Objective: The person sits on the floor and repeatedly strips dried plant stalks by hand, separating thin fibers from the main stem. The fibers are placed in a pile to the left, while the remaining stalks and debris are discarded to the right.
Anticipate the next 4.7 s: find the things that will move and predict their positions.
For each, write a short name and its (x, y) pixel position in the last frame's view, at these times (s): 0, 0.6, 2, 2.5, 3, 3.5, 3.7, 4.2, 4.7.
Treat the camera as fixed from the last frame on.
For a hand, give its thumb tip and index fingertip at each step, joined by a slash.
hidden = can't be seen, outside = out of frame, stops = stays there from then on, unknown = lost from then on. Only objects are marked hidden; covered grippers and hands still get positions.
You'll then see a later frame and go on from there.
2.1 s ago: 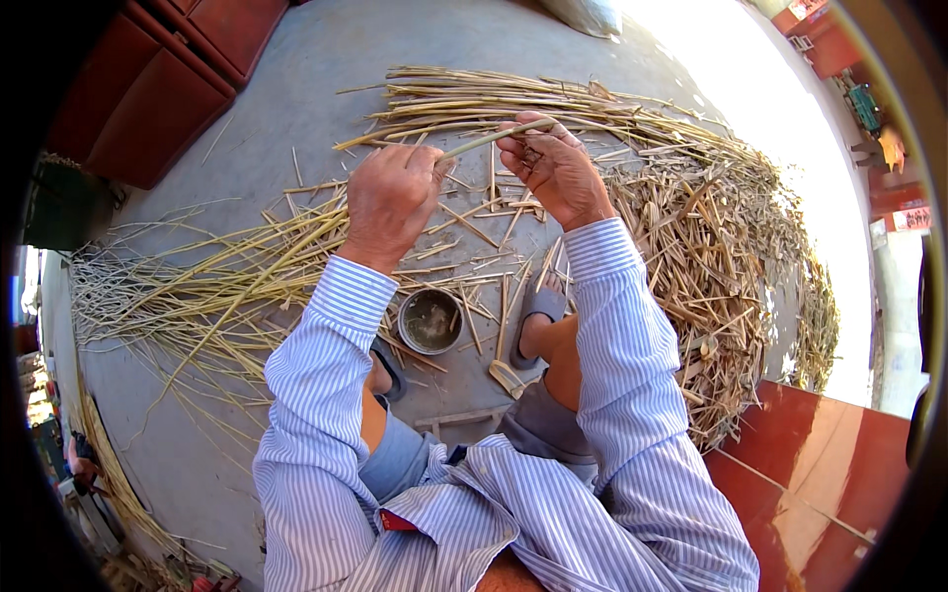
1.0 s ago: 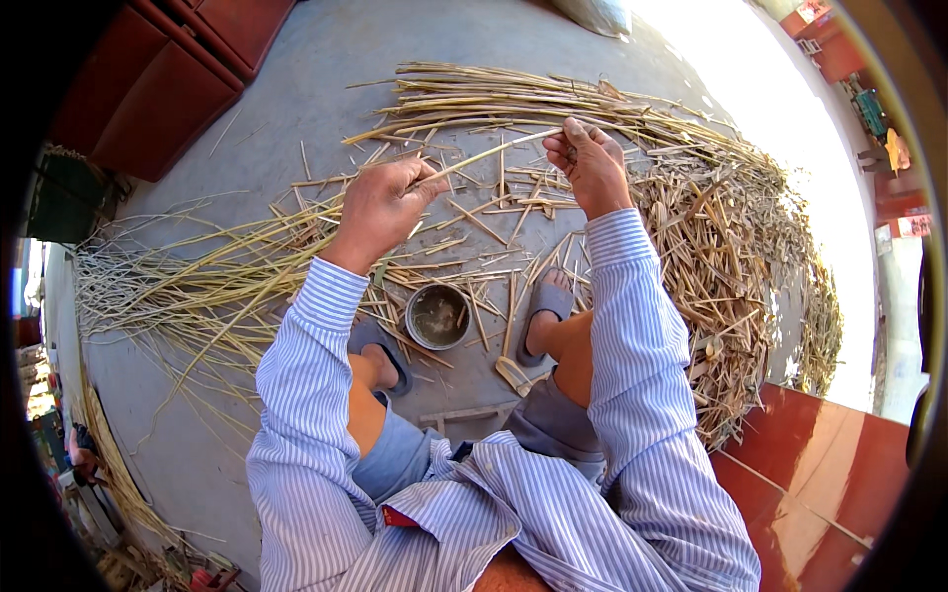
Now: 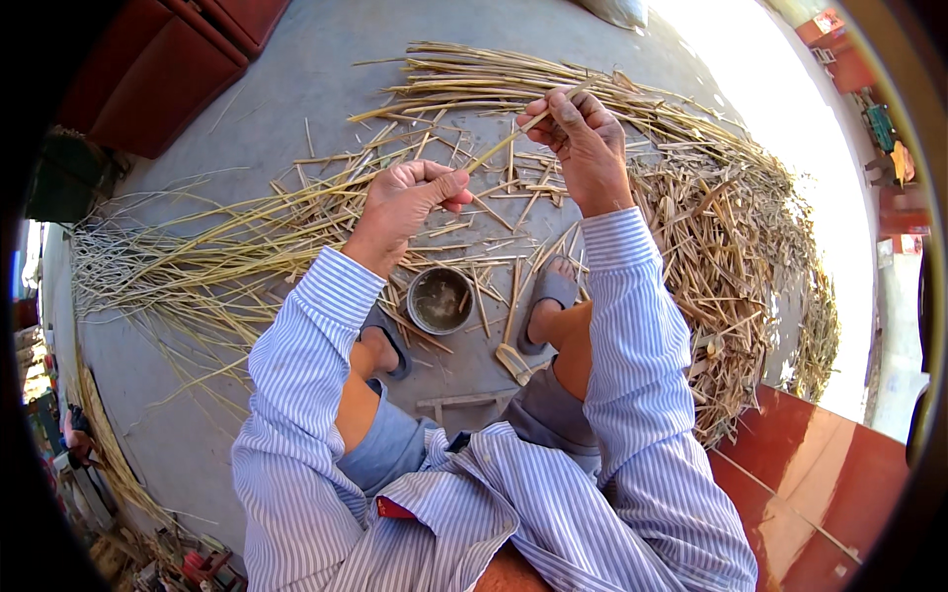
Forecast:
thin yellow peeled stalk: (474, 164) (473, 174) (493, 200) (297, 324) (222, 226) (187, 181) (227, 178) (244, 282) (259, 267)
left hand: (463, 174)/(459, 180) (479, 185)/(452, 171) (482, 219)/(462, 216) (449, 231)/(430, 225) (418, 159)/(415, 164) (334, 147)/(340, 149) (355, 189)/(354, 174) (379, 263)/(375, 253) (330, 275)/(313, 257)
right hand: (560, 92)/(547, 100) (575, 94)/(560, 101) (675, 123)/(664, 129) (586, 124)/(579, 130) (609, 139)/(604, 145) (581, 145)/(575, 150) (512, 165)/(503, 169) (372, 260)/(359, 263) (393, 256)/(401, 257)

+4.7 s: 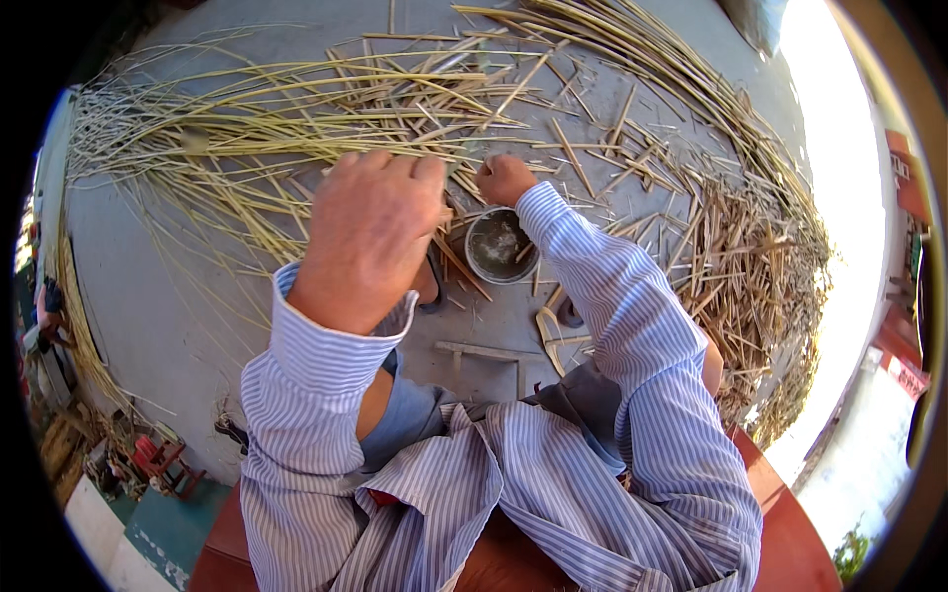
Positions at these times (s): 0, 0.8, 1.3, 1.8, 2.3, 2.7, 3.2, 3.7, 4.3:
bundle of dried unpeeled stalks: (659, 56) (659, 56) (659, 56) (647, 56) (667, 112) (682, 116) (674, 113) (690, 144) (690, 144)
long dried stalk with husk: hidden hidden hidden hidden (703, 94) (712, 99) (692, 95) (691, 124) (807, 143)
left hand: (448, 215)/(433, 182) (495, 244)/(516, 198) (511, 229)/(522, 180) (510, 177)/(511, 145) (509, 191)/(514, 154) (511, 209)/(517, 167) (508, 208)/(511, 170) (519, 209)/(518, 176) (579, 181)/(597, 139)
right hand: (476, 182)/(482, 185) (492, 219)/(494, 217) (630, 116)/(627, 102) (640, 63)/(653, 36) (630, 123)/(649, 110) (645, 136)/(658, 121) (663, 81)/(667, 88) (674, 120)/(690, 130) (798, 124)/(797, 124)

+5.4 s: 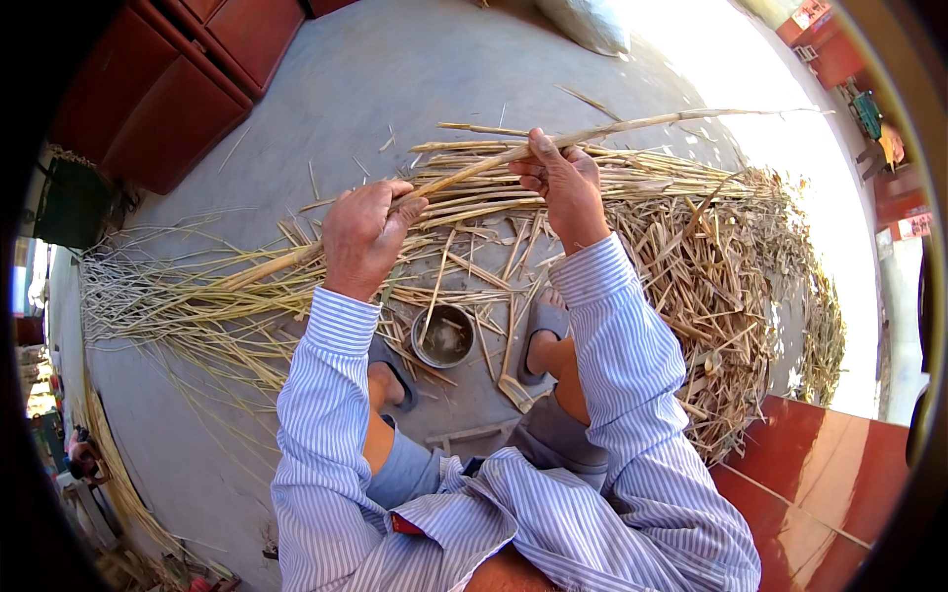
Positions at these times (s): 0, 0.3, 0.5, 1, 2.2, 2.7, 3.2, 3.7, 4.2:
long dried stalk with husk: (496, 160) (500, 172) (507, 171) (476, 172) (508, 163) (495, 175) (496, 176) (480, 179) (467, 174)
left hand: (430, 208)/(406, 191) (425, 211)/(410, 219) (403, 221)/(389, 232) (409, 185)/(402, 184) (458, 194)/(443, 196) (411, 211)/(398, 204) (440, 212)/(423, 209) (454, 200)/(430, 196) (389, 243)/(368, 234)
right hand: (535, 135)/(528, 144) (538, 143)/(525, 145) (597, 134)/(583, 131) (571, 133)/(550, 144) (554, 132)/(540, 130) (681, 146)/(665, 135) (605, 130)/(586, 128) (546, 140)/(532, 145) (653, 137)/(636, 140)

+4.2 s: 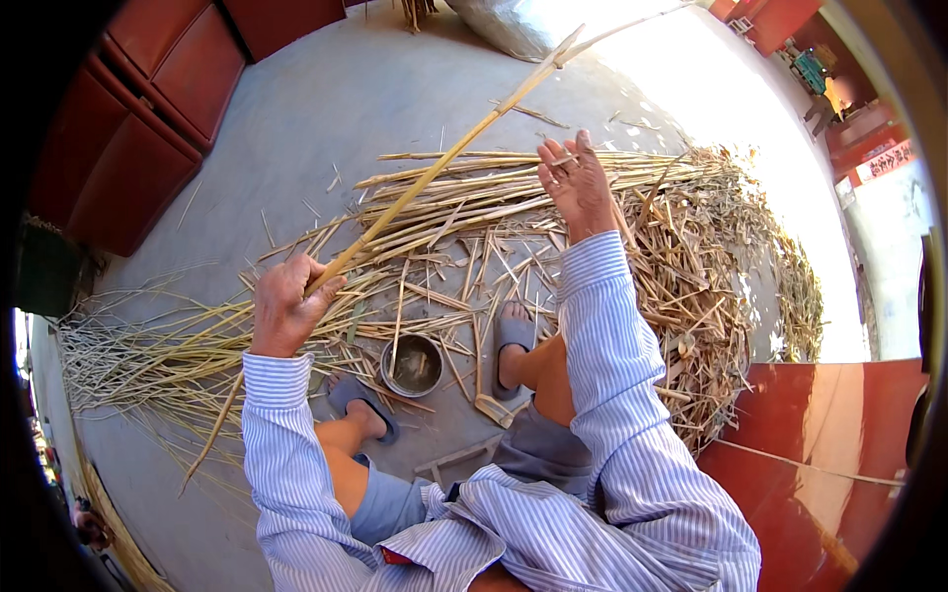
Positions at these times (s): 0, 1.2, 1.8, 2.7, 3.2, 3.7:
long dried stalk with husk: (397, 207) (398, 237) (393, 245) (362, 259) (394, 264) (381, 246)
left hand: (338, 284)/(317, 278) (371, 278)/(352, 275) (384, 275)/(365, 271) (317, 313)/(299, 307) (301, 331)/(291, 329) (364, 274)/(351, 270)
right hand: (583, 137)/(568, 143) (489, 168)/(478, 169) (460, 193)/(480, 195) (568, 148)/(559, 152) (564, 149)/(562, 152) (447, 176)/(439, 195)

